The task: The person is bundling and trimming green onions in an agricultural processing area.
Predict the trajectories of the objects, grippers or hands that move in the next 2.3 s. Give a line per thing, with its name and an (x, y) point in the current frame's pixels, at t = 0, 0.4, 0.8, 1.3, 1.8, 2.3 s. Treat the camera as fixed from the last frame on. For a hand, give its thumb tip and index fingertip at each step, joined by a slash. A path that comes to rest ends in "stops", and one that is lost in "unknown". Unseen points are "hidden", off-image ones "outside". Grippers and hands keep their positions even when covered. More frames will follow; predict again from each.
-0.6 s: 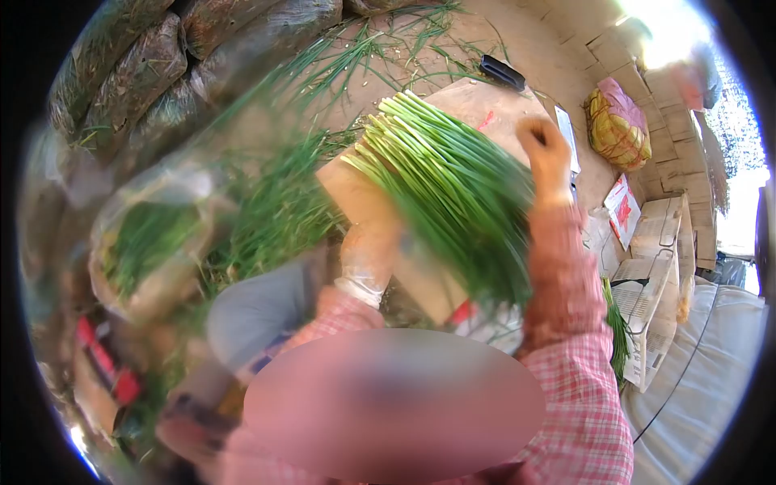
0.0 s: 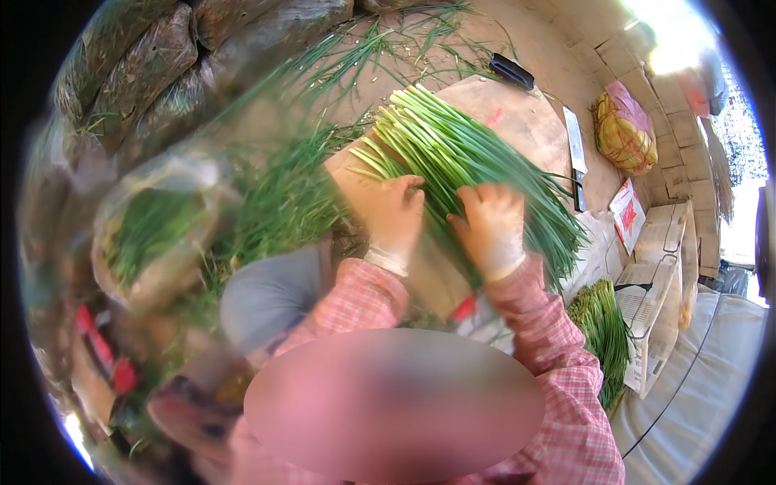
single green onion leaf: hidden hidden (445, 191) (440, 198) (400, 205) hidden
left hand: (419, 193)/(417, 181) (423, 182)/(421, 176) (442, 167)/(437, 174) (422, 181)/(425, 188) (383, 182)/(392, 191) (235, 208)/(225, 200)
right hand: (460, 215)/(464, 195) (471, 196)/(472, 192) (463, 207)/(467, 202) (454, 203)/(469, 181) stops

